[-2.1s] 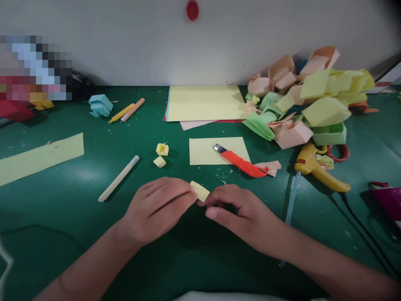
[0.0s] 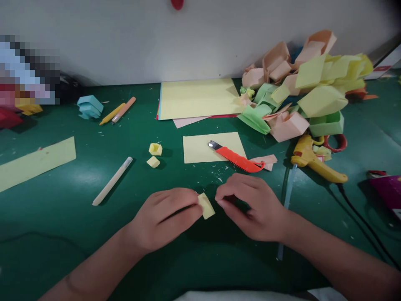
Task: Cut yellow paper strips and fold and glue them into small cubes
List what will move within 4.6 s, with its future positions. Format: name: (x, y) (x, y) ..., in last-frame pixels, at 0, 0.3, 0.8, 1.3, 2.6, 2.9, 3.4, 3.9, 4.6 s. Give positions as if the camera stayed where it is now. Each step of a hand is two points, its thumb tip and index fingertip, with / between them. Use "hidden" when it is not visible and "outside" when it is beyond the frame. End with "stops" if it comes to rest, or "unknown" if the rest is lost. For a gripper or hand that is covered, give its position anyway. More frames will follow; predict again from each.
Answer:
small yellow paper strip: (206, 206) (207, 209) (207, 208) (209, 202) (203, 202) (207, 202) (213, 216) (210, 211) (210, 212)
left hand: (193, 211)/(201, 212) (199, 214)/(208, 213) (199, 215)/(205, 221) (200, 209)/(205, 213) (189, 199)/(195, 203) (199, 203)/(205, 204) (209, 218)/(204, 225) (204, 211)/(205, 217) (202, 211)/(199, 219)
right hand: (222, 201)/(217, 202) (210, 204)/(205, 198) (211, 199)/(207, 207) (216, 196)/(213, 204) (234, 186)/(231, 175) (216, 204)/(210, 206) (216, 209)/(217, 217) (215, 207)/(215, 213) (214, 210)/(214, 215)

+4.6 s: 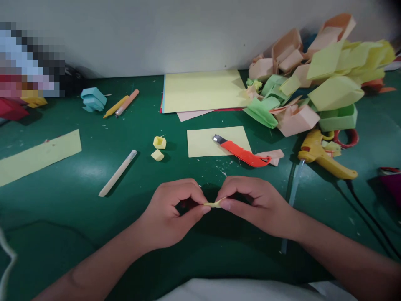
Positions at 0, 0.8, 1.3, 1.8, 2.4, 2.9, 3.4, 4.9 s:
small yellow paper strip: (214, 204) (215, 201) (213, 202) (214, 199) (217, 201) (226, 190) (235, 179) (242, 164)
left hand: (207, 203)/(204, 211) (205, 198)/(206, 202) (204, 199)/(207, 204) (206, 196)/(206, 201) (210, 200)/(212, 202) (194, 182)/(195, 184) (204, 191)/(207, 187) (200, 185)/(203, 187)
right hand: (219, 202)/(218, 207) (223, 199)/(221, 204) (221, 203)/(218, 207) (222, 198)/(220, 204) (223, 201)/(221, 203) (221, 193)/(223, 199) (227, 183)/(229, 191) (243, 165)/(241, 174)

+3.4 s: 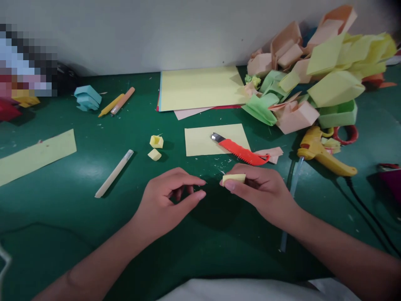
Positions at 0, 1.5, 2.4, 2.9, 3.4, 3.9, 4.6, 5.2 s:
small yellow paper strip: (234, 178) (240, 162) (222, 181) (219, 186) (221, 186) (224, 182) (221, 183) (215, 193)
left hand: (201, 191)/(205, 187) (198, 185)/(201, 186) (199, 190)/(206, 189) (198, 190)/(206, 181) (193, 183)/(191, 191) (188, 182)/(193, 193) (187, 181)/(172, 200) (204, 198)/(206, 202)
right hand: (225, 183)/(227, 191) (241, 164)/(239, 173) (224, 180)/(229, 193) (222, 186)/(231, 199) (223, 185)/(232, 198) (226, 181)/(233, 194) (224, 183)/(233, 196) (217, 195)/(226, 205)

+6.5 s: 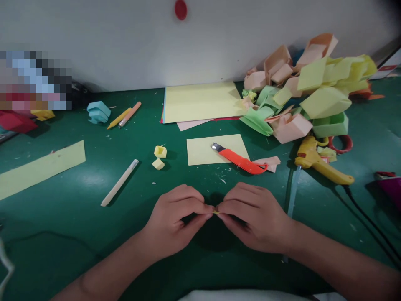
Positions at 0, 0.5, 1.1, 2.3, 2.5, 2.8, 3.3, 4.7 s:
small yellow paper strip: (216, 212) (215, 216) (224, 240) (215, 220) (216, 226) (219, 235) (218, 230) (216, 215)
left hand: (210, 212)/(212, 216) (209, 214)/(206, 223) (219, 236)/(223, 240) (212, 219)/(214, 223) (213, 226)/(216, 230) (216, 236)/(218, 238) (216, 232)/(218, 230) (209, 213)/(212, 214)
right hand: (222, 212)/(220, 214) (222, 213)/(221, 218) (229, 241)/(227, 244) (219, 218)/(219, 222) (218, 224)/(220, 225) (219, 234)/(220, 235) (219, 230)/(221, 230) (224, 218)/(220, 219)

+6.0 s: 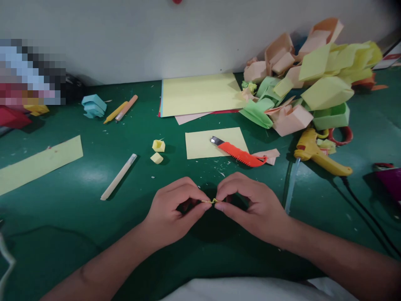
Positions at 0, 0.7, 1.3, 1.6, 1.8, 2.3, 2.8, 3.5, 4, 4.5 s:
left hand: (209, 202)/(210, 205) (209, 201)/(209, 204) (215, 205)/(210, 208) (209, 200)/(213, 202) (206, 200)/(210, 205) (209, 200)/(209, 208) (210, 205)/(215, 212) (211, 208)/(217, 212) (206, 202)/(206, 209) (210, 208)/(217, 198)

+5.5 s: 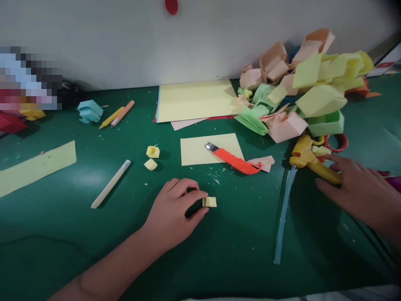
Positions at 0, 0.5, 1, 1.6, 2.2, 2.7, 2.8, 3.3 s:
yellow hot glue gun: (307, 155) (324, 153) (370, 148) (250, 214) (241, 214) (245, 218) (246, 220) (243, 224)

